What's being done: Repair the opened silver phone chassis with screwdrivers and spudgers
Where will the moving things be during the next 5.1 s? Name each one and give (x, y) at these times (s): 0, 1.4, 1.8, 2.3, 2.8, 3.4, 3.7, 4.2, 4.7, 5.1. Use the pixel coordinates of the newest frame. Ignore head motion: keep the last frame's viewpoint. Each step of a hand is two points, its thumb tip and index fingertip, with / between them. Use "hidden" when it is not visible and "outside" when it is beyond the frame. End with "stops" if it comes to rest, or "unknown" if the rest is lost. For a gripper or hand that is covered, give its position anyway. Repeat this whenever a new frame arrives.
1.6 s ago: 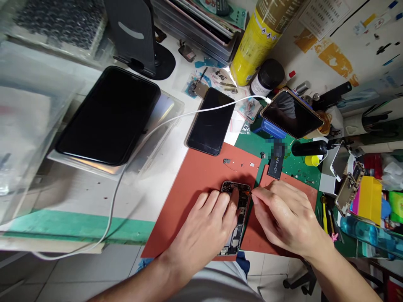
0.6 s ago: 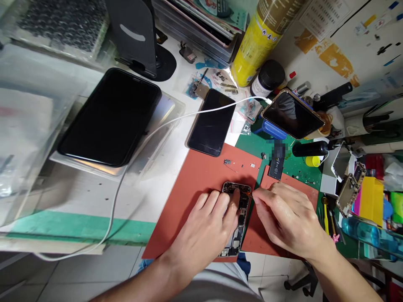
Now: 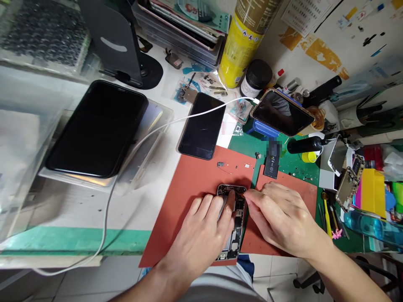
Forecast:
silver screwdriver with red cap: hidden (295, 215) (295, 215) (295, 215) (308, 210) (291, 246) (284, 235) (277, 238) (273, 232) (268, 234)
left hand: (227, 213)/(230, 202) (223, 211)/(232, 208) (219, 230)/(225, 240) (217, 239)/(233, 233) (225, 244)/(236, 230) (234, 250)/(240, 225) (234, 251)/(239, 225) (233, 252)/(238, 227) stops
right hand: (256, 199)/(243, 199) (316, 226)/(323, 226) (316, 220)/(313, 217) (306, 229)/(305, 227) (309, 230)/(306, 224) (289, 252)/(297, 256) (279, 238)/(285, 234) (272, 240)/(280, 234) (268, 237)/(275, 230) (264, 237)/(264, 241)

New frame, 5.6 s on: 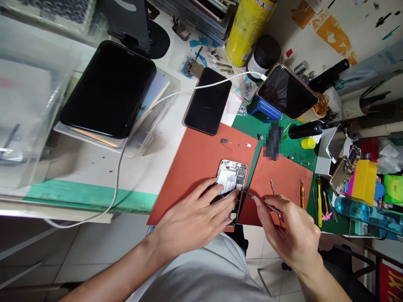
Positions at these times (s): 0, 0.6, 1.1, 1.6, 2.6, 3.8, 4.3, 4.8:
silver screwdriver with red cap: (265, 205) (267, 207) (266, 207) (265, 207) (266, 206) (301, 197) (294, 190) (294, 196)
left hand: (231, 222)/(235, 201) (230, 219)/(236, 199) (232, 220)/(234, 201) (232, 221)/(234, 201) (232, 220)/(234, 201) (221, 217)/(237, 206) (224, 216)/(241, 203) (213, 207)/(228, 196)
right hand: (261, 202)/(264, 206) (264, 205)/(267, 206) (259, 205)/(262, 211) (259, 205)/(259, 206) (258, 202)/(259, 206) (301, 204)/(306, 205) (291, 196)/(293, 195) (252, 220)/(245, 213)

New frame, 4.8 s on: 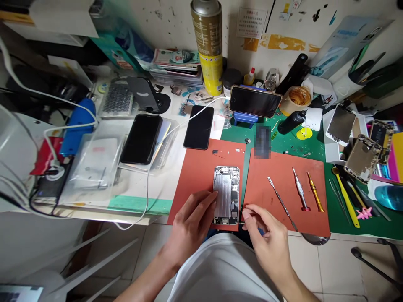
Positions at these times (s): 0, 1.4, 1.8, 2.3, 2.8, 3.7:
small black phone component: (215, 152) (215, 152) (213, 155) (211, 160) (218, 197) (232, 173)
left hand: (210, 206)/(218, 194) (201, 168)/(206, 163) (213, 152)/(217, 153) (208, 160)/(212, 164) (214, 197)/(215, 199) (207, 183)/(214, 181)
right hand: (247, 215)/(244, 211) (239, 209)/(235, 211) (238, 207)/(235, 213) (241, 208)/(239, 209) (221, 199)/(216, 200) (232, 172)/(232, 177)

